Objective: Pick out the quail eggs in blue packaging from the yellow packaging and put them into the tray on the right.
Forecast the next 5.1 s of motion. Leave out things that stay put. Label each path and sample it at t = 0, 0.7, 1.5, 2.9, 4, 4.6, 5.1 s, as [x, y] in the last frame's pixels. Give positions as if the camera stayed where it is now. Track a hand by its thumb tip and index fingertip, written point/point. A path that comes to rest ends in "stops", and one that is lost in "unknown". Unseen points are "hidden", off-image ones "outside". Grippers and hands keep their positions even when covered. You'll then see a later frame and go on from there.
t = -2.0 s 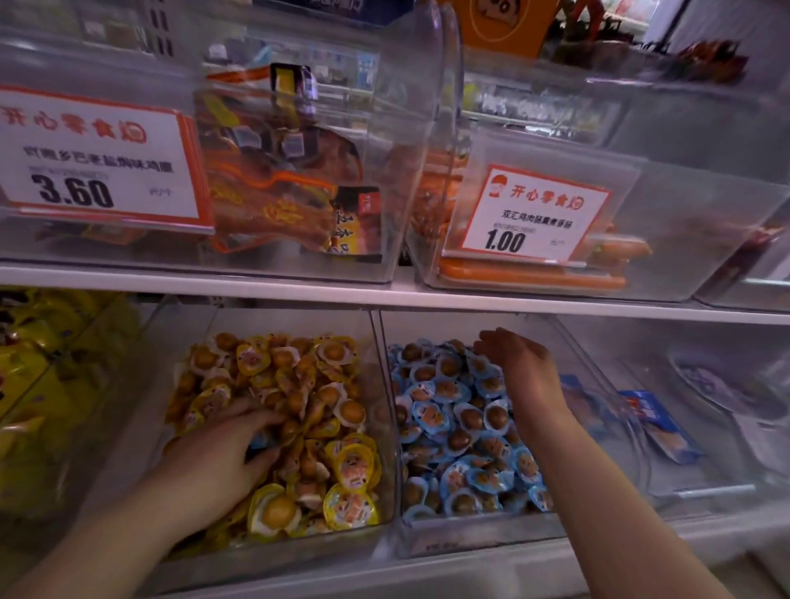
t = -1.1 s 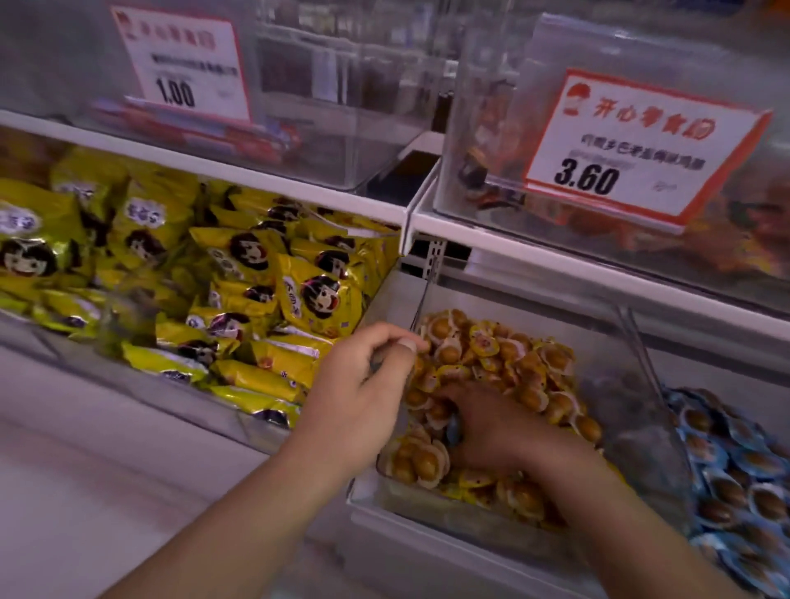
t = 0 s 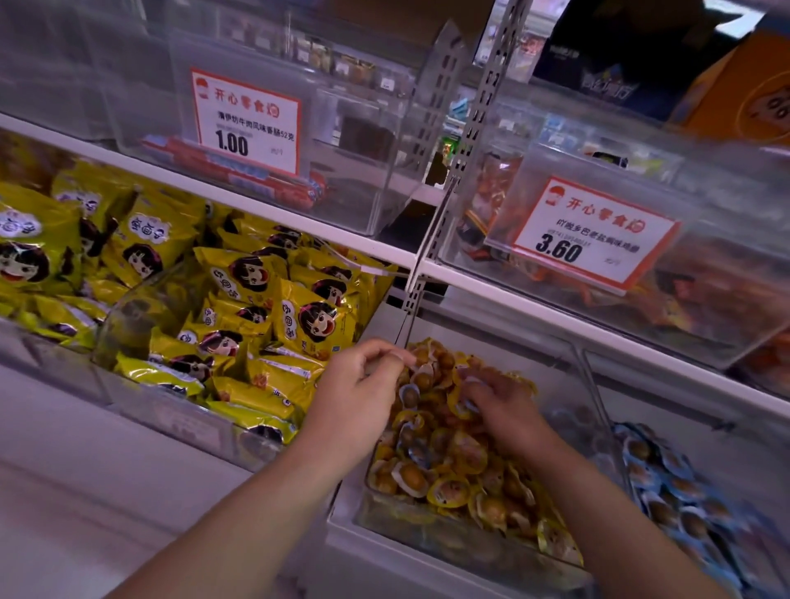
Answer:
blue quail egg packet: [470, 393] [444, 405] [520, 476] hidden hidden hidden hidden
blue quail egg packet: [417, 442] [427, 421] [544, 444] hidden hidden hidden hidden
blue quail egg packet: hidden hidden hidden hidden hidden [485, 408] [444, 367]
left hand: [396, 350]/[418, 360] [390, 348]/[413, 359] [505, 425]/[521, 370] [451, 388]/[466, 383] [417, 388]/[434, 382] [490, 412]/[486, 380] [447, 367]/[453, 352]
right hand: [465, 387]/[455, 384] [429, 411]/[425, 421] [525, 406]/[478, 410] [484, 432]/[461, 422] [453, 418]/[448, 402] [506, 391]/[496, 378] [480, 390]/[443, 410]

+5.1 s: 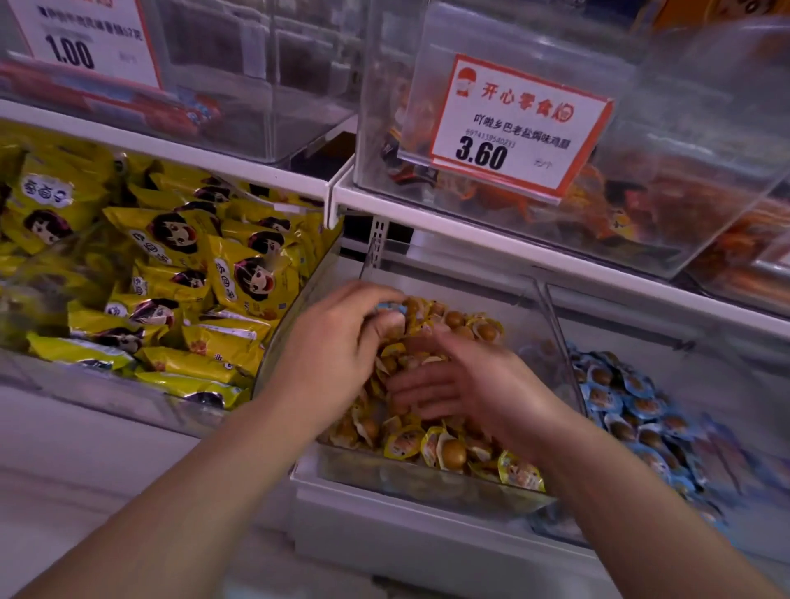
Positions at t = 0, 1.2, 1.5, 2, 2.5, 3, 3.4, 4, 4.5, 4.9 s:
blue quail egg packet: [391, 310] [383, 324] [384, 324] [385, 326] [383, 326] [384, 323] [480, 342] hidden hidden hidden
blue quail egg packet: hidden hidden [387, 427] [385, 418] [384, 409] [382, 408] [495, 376] hidden hidden hidden
left hand: [393, 310]/[400, 293] [395, 318]/[397, 310] [397, 316]/[400, 309] [398, 319]/[401, 313] [395, 317]/[400, 310] [397, 317]/[400, 312] [470, 339]/[473, 302] [443, 361]/[468, 365] [336, 368]/[348, 356] [344, 366]/[360, 355]
right hand: [431, 331]/[397, 355] [383, 453]/[378, 375] [366, 448]/[369, 416] [386, 420]/[386, 407] [383, 399]/[395, 400] [387, 413]/[389, 402] [488, 337]/[453, 332] [630, 388]/[626, 384] [402, 415]/[393, 469] [399, 391]/[369, 384]

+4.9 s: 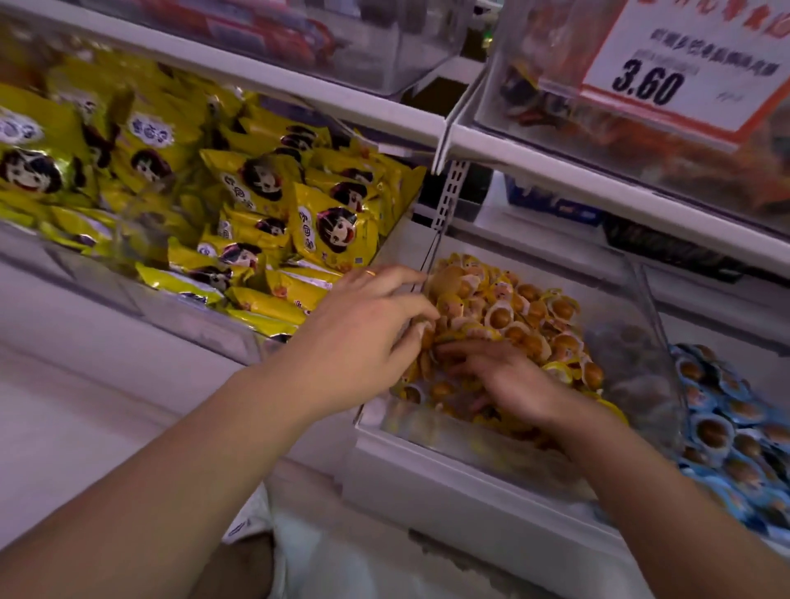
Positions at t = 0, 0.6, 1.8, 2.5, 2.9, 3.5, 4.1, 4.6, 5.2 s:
left hand: [422, 325]/[437, 317] [422, 322]/[443, 316] [420, 325]/[439, 320] [442, 313]/[460, 304] [607, 439]/[600, 384] [514, 355]/[538, 308] [501, 434]/[560, 423] [470, 381]/[481, 364] [476, 419]/[497, 394]
right hand: [465, 360]/[434, 350] [440, 387]/[443, 345] [418, 396]/[397, 382] [570, 325]/[587, 325] [722, 408]/[708, 386] [672, 379]/[659, 349] [677, 382]/[656, 359] stops

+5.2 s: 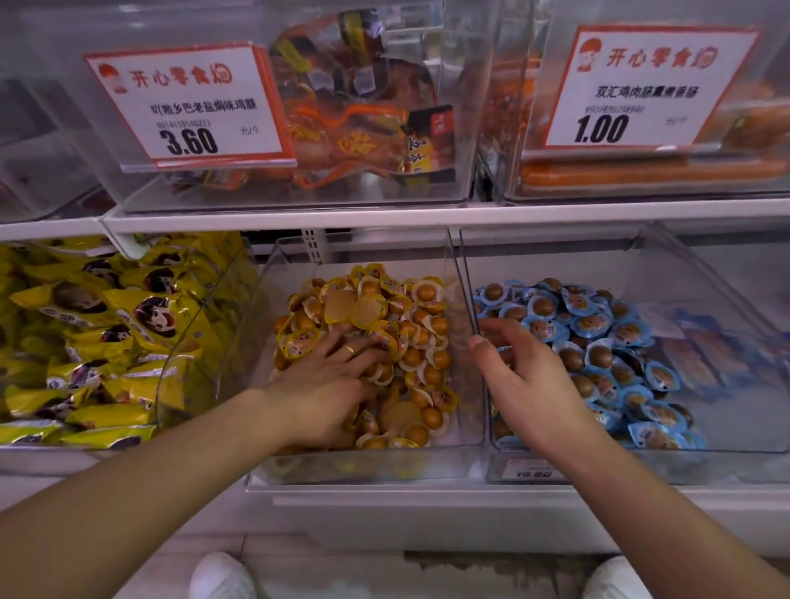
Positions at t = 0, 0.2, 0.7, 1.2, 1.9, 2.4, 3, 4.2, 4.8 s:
blue quail egg packet: hidden hidden hidden [448, 305] [424, 329] [424, 327] [441, 325] hidden hidden
left hand: [357, 436]/[380, 401] [359, 415]/[376, 400] [394, 330]/[386, 330] [366, 373]/[376, 355] [350, 419]/[329, 414] [403, 421]/[386, 388] [429, 313]/[427, 313] [391, 378]/[376, 379] [402, 385]/[384, 368]
right hand: [475, 333]/[474, 315] [474, 333]/[473, 315] [468, 330]/[471, 289] [443, 322]/[444, 289] [422, 343]/[420, 316] [419, 340]/[420, 315] [413, 348]/[419, 278] [438, 337]/[434, 310] [443, 341]/[435, 314]

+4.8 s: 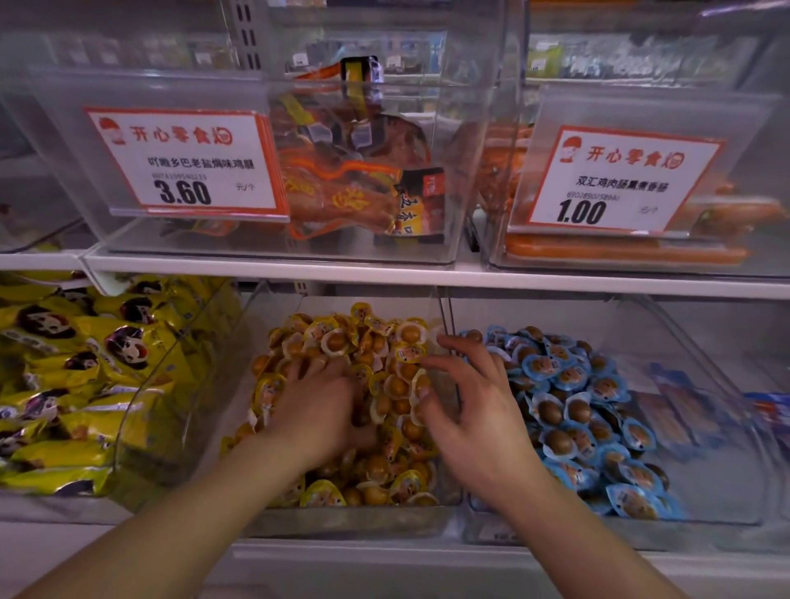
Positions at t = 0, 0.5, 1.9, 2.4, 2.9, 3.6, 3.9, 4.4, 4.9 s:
left hand: [380, 430]/[363, 411] [405, 324]/[406, 373] [402, 453]/[409, 418] [377, 368]/[350, 330] [389, 406]/[380, 366] [337, 309]/[315, 330] [307, 298]/[329, 324] [304, 411]/[311, 375] [305, 433]/[314, 417]
right hand: [424, 391]/[418, 362] [460, 343]/[458, 313] [452, 360]/[437, 336] [448, 360]/[433, 334] [428, 353]/[411, 322] [381, 329]/[376, 348] [360, 317]/[338, 333] [344, 362]/[342, 370] [341, 409]/[343, 410]

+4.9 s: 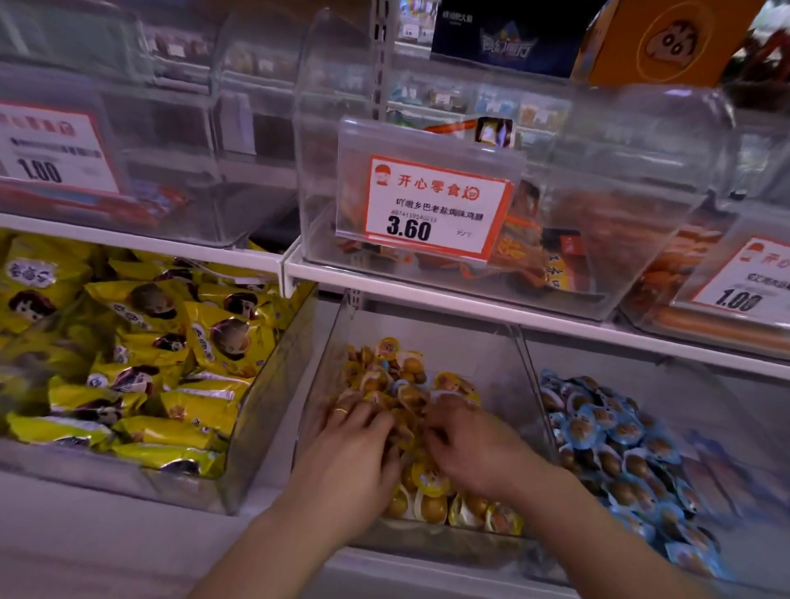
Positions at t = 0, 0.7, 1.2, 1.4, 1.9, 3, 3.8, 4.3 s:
blue quail egg packet: hidden hidden hidden hidden [381, 393] [370, 409] stops
left hand: [398, 447]/[393, 431] [402, 431]/[405, 406] [405, 433]/[403, 418] [399, 428]/[402, 417] [379, 355]/[415, 367] [370, 385]/[382, 368] stops
right hand: [420, 429]/[415, 429] [449, 376]/[449, 359] [412, 394]/[418, 387] [400, 392]/[414, 403] [386, 407]/[366, 385] [398, 381]/[404, 374] [402, 381]/[411, 382] [400, 391]/[398, 383]

